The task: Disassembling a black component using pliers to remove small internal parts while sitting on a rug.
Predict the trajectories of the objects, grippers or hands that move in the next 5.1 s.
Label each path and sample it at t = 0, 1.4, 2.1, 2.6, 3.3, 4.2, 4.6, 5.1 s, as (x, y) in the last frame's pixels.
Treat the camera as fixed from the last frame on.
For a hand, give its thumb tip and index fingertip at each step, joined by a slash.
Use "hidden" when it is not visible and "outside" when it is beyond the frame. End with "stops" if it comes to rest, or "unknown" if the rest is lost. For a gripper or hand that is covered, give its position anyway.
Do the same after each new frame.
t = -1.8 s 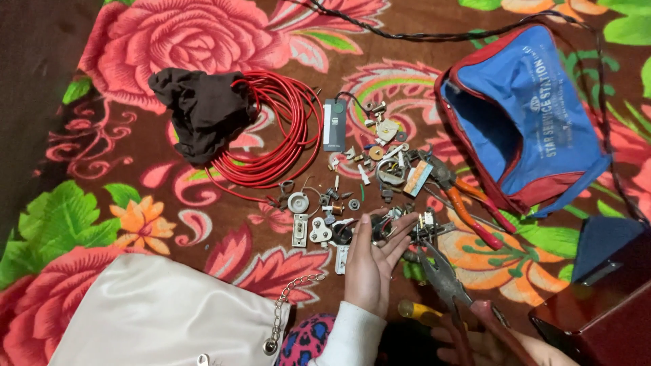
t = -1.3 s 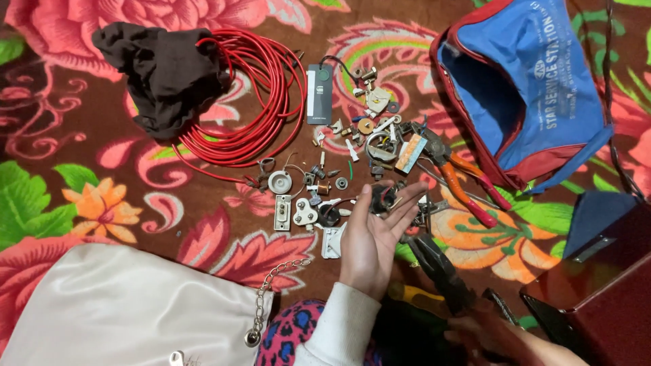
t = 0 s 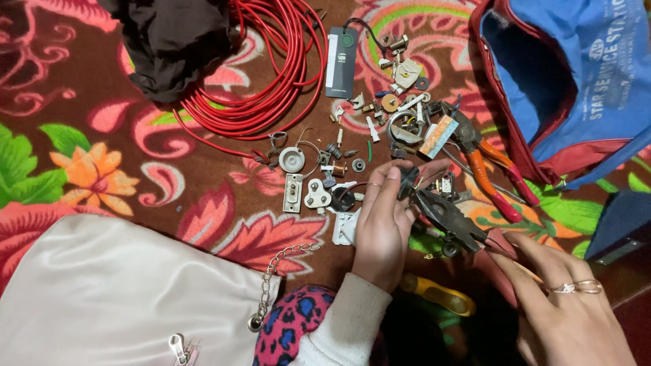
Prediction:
red-handled pliers: (470, 236) (473, 262) (472, 264) (469, 263) (463, 252) (461, 270) (461, 273) (453, 272)
black cylindrical socket component: (408, 183) (426, 183) (423, 181) (423, 179) (404, 186) (415, 191) (416, 193) (407, 187)
left hand: (391, 172)/(406, 167) (414, 173)/(434, 165) (409, 169)/(437, 162) (412, 170)/(447, 154) (417, 169)/(428, 169) (413, 168)/(433, 168) (413, 169)/(433, 170) (395, 159)/(419, 171)
right hand: (541, 308)/(485, 252) (489, 318)/(477, 316) (500, 332)/(455, 310) (468, 288)/(414, 274) (485, 297)/(486, 248) (480, 334)/(443, 306) (494, 341)/(456, 336) (468, 346)/(411, 323)

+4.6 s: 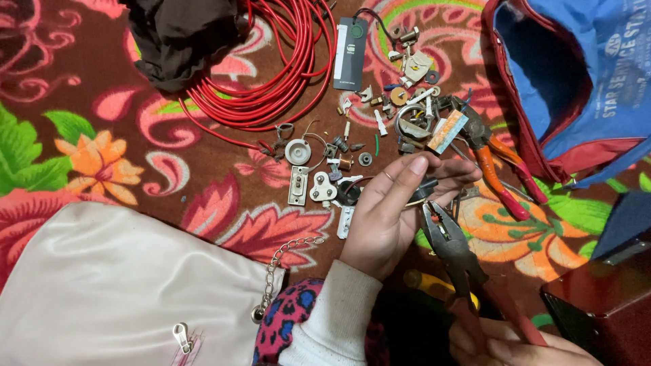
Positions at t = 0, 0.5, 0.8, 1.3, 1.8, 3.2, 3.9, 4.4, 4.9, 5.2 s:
red-handled pliers: (465, 271) (459, 270) (465, 274) (496, 257) (469, 237) (512, 218) (514, 207) (498, 203) (484, 201) (484, 201)
black cylindrical socket component: (423, 189) (414, 183) (402, 176) (392, 178) (385, 180) (363, 177) (298, 181) (425, 197) (313, 181) (313, 176)
left hand: (420, 164)/(442, 166) (402, 154)/(426, 167) (385, 159)/(414, 168) (376, 150)/(401, 168) (360, 153)/(372, 156) (364, 145)/(363, 161) (330, 162)/(297, 157) (459, 212)/(431, 183) (339, 158)/(316, 164) (320, 155)/(307, 156)
right hand: (497, 340)/(458, 334) (472, 344)/(414, 320) (485, 348)/(439, 294) (490, 331)/(459, 263) (473, 308)/(452, 255) (501, 277)/(476, 260) (518, 265)/(537, 209) (484, 257)/(528, 199) (440, 246)/(428, 228) (369, 226)/(350, 212)

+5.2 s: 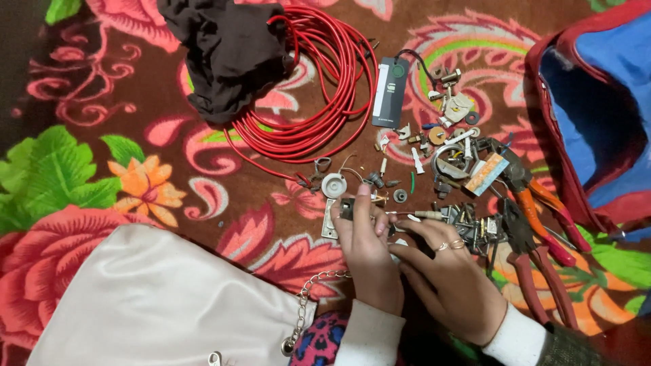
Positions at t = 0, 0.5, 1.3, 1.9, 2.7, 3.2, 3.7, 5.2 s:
black cylindrical socket component: (351, 209) (369, 209) (366, 209) (331, 219) (389, 196) (437, 202) (497, 230) (488, 225)
black round socket cap with wires: hidden hidden hidden hidden (441, 244) (480, 213) (528, 223) (518, 221)
left hand: (361, 192)/(344, 188) (395, 196)/(371, 192) (382, 181)/(405, 214) (335, 192)/(362, 214) (379, 187)/(397, 178) (453, 209)/(437, 185) (509, 255)/(501, 204) (499, 244)/(477, 202)
right hand: (405, 264)/(386, 247) (414, 271)/(394, 250) (399, 278)/(380, 260) (413, 266)/(386, 254) (436, 263)/(460, 236) (478, 236)/(494, 199) (525, 248)/(550, 216) (519, 244)/(530, 209)

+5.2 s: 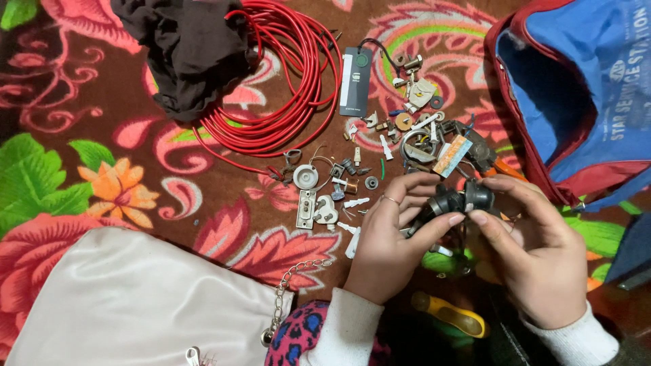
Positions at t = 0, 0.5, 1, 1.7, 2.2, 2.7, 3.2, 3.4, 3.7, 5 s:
black cylindrical socket component: (447, 201) (444, 206) (442, 210) (436, 207) (446, 208) (438, 213) (439, 216) (441, 206) (426, 214) (421, 233)
black round socket cap with wires: (478, 197) (472, 206) (471, 210) (463, 205) (477, 206) (464, 212) (463, 216) (466, 202) (444, 214) (443, 233)
left hand: (456, 218)/(436, 180) (451, 224)/(449, 186) (449, 229)/(446, 191) (445, 226)/(441, 186) (454, 228)/(450, 180) (446, 231)/(444, 191) (447, 234)/(445, 198) (446, 217)/(449, 190) (417, 196)/(430, 219) (397, 199)/(395, 252)
right hand: (479, 219)/(488, 184) (475, 229)/(469, 191) (473, 231)/(464, 195) (464, 227)/(459, 191) (479, 232)/(472, 193) (470, 235)/(457, 196) (462, 207)/(457, 237) (471, 202)/(457, 193) (449, 237)/(439, 195) (433, 247)/(451, 224)

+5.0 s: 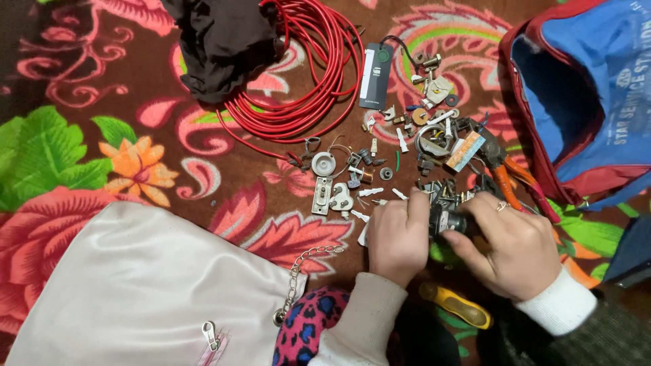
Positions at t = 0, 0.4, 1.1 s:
black round socket cap with wires: (457, 222) (443, 214) (454, 211)
left hand: (414, 188)/(409, 239) (412, 198)/(412, 222) (431, 184)/(432, 217)
right hand: (447, 234)/(464, 214) (458, 199)/(457, 228) (466, 202)/(454, 208)

